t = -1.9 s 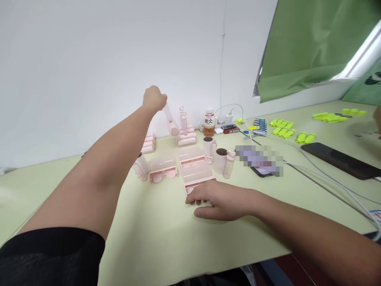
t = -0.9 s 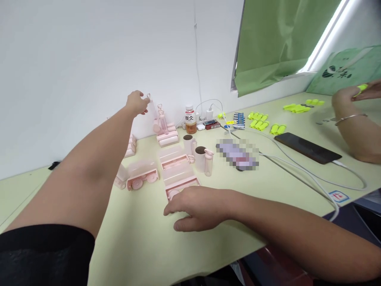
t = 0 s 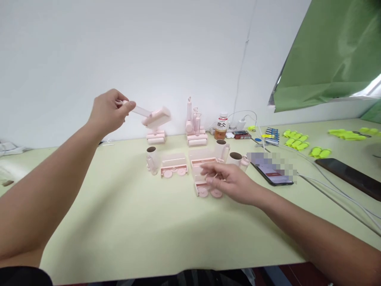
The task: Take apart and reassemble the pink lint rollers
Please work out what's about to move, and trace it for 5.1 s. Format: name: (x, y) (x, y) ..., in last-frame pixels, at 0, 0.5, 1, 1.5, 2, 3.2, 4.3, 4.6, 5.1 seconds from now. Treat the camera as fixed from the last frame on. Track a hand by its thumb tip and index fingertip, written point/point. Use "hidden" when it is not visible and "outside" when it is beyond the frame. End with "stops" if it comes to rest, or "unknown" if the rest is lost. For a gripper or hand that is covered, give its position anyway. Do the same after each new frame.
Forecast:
pink roller frame: (155, 115) (139, 148) (108, 132) (122, 139) (140, 149) (154, 214) (128, 182) (121, 187) (121, 187)
translucent roller cover: (159, 122) (183, 146) (163, 183) (166, 178) (169, 182) stops
white adhesive roll: (159, 121) (153, 145) (123, 127) (136, 133) (154, 145) (177, 208) (184, 190) (181, 201) (184, 200)
round pink end cap: hidden hidden hidden hidden hidden hidden (173, 182) (167, 198) (169, 199)
translucent pink roller handle: (137, 110) (110, 155) (94, 148) (104, 151) (119, 156) hidden (100, 194) (102, 191) (102, 191)
pink handle plug with loop: (119, 102) hidden hidden hidden hidden hidden (86, 198) (92, 190) (92, 190)
left hand: (133, 104)/(128, 105) (93, 151)/(92, 161) (76, 149)/(82, 161) (85, 150)/(91, 163) (104, 151)/(107, 165) (177, 214)/(161, 211) (138, 196)/(132, 204) (157, 193)/(159, 190) (164, 203)/(177, 194)
right hand: (206, 178)/(199, 168) (182, 157)/(187, 133) (172, 192)/(167, 177) (174, 185)/(173, 174) (166, 174)/(168, 154) (170, 221)/(170, 204) (177, 204)/(177, 189) (177, 218)/(176, 200) (180, 218)/(176, 199)

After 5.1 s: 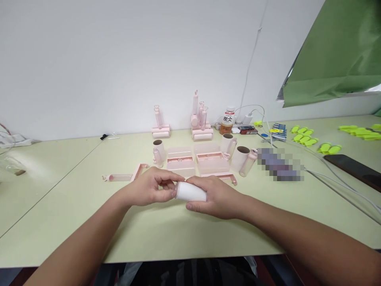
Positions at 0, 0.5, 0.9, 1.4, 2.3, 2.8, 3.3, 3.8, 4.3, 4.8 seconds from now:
white adhesive roll: (192, 191) (191, 195) (191, 195) (193, 184) (193, 198) (183, 180) (177, 180) (173, 183) (172, 181) (151, 167)
round pink end cap: (177, 190) (176, 193) (176, 194) (175, 179) (174, 188) (173, 194) stops
round pink end cap: hidden hidden hidden hidden hidden (200, 187) (194, 188) (190, 193) (191, 186) (190, 201)
left hand: (173, 194)/(185, 185) (173, 197)/(184, 188) (176, 197)/(183, 189) (176, 185)/(180, 173) (184, 199)/(187, 179) (172, 174)/(172, 169) (167, 174)/(168, 169) (166, 176)/(166, 171) (165, 170)/(164, 173) (157, 162)/(148, 152)
right hand: (188, 208)/(183, 191) (189, 210)/(184, 195) (188, 209)/(185, 195) (190, 190)/(186, 181) (192, 175)/(188, 192) (196, 172)/(186, 182) (194, 185)/(182, 185) (186, 197)/(183, 180) (190, 190)/(186, 183) (193, 202)/(196, 206)

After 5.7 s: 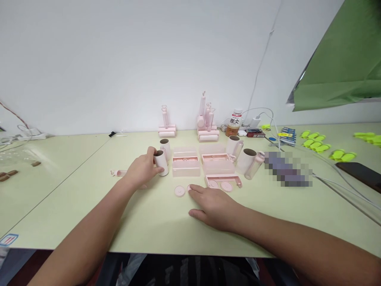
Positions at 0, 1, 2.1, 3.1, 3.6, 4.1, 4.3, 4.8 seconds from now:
pink roller frame: hidden (139, 170) (180, 215) (180, 217) (184, 199) (186, 179) stops
translucent pink roller handle: (121, 173) hidden hidden hidden (166, 193) (164, 180) (167, 182) (170, 182)
left hand: (161, 168)/(156, 157) (139, 181)/(139, 176) (184, 224)/(177, 218) (182, 222)/(172, 216) (173, 215)/(178, 207) (163, 189)/(160, 190) (166, 190)/(160, 188) (170, 191)/(167, 190)
right hand: (192, 212)/(189, 196) (190, 195)/(185, 191) (185, 218)/(190, 221) (187, 222)/(193, 226) (191, 199)/(193, 201) (196, 202)/(191, 196) (184, 231)/(180, 206) (180, 253)/(177, 203)

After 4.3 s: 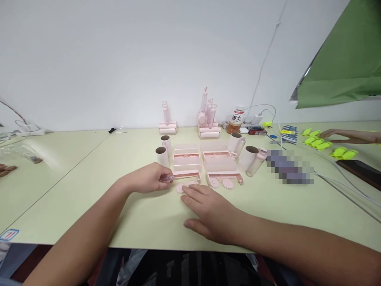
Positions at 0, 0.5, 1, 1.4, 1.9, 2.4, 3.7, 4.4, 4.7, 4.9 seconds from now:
round pink end cap: (180, 188) (181, 187) (182, 185) (183, 181) (182, 180) hidden (182, 179) stops
translucent pink roller handle: (168, 178) (171, 178) (172, 182) (171, 177) (172, 174) (188, 189) (234, 229) (166, 166) stops
pink handle plug with loop: hidden hidden hidden hidden hidden hidden (157, 170) (157, 152) (160, 153) (163, 156)
left hand: (167, 186)/(161, 185) (171, 187)/(168, 187) (173, 191)/(169, 190) (174, 185)/(176, 183) (174, 181)/(173, 177) (186, 198)/(189, 187) (172, 181)/(157, 179) (159, 152)/(165, 151) (162, 155)/(164, 153) (165, 156)/(165, 154)
right hand: (186, 227)/(181, 202) (181, 248)/(178, 199) (179, 257)/(176, 201) (178, 238)/(177, 195) (177, 228)/(176, 191) (191, 194)/(205, 205) (213, 236)/(200, 214) (168, 172)/(172, 170) (165, 173)/(170, 170) (164, 172)/(169, 170)

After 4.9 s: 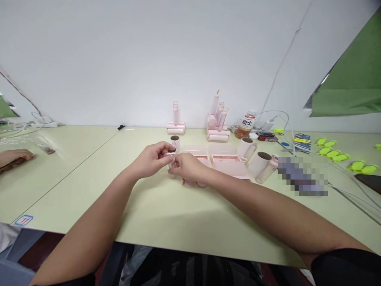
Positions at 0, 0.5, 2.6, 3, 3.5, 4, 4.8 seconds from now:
left hand: (175, 157)/(174, 154) (173, 157)/(171, 150) (141, 145)/(140, 148) (143, 148)/(139, 151) stops
right hand: (172, 172)/(177, 170) (175, 173)/(181, 172) (256, 147)/(255, 142) (255, 143)/(256, 137) (255, 145)/(256, 144) (252, 144)/(253, 142) (252, 143)/(256, 137)

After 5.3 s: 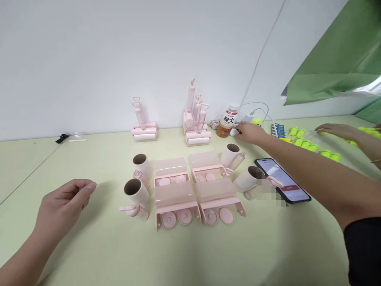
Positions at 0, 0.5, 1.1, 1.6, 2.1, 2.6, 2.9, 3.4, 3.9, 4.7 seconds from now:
small white case: (234, 132) (234, 132) (235, 133) (235, 131) (238, 135) (239, 139) stops
right hand: (236, 135)/(236, 133) (237, 134)/(235, 133) (238, 136)/(234, 137) (238, 139)/(234, 138) (240, 134)/(235, 129) (242, 133)/(236, 133) (241, 129)/(241, 125) (238, 141)/(243, 140) (242, 138)/(239, 137) (235, 142)/(235, 144)

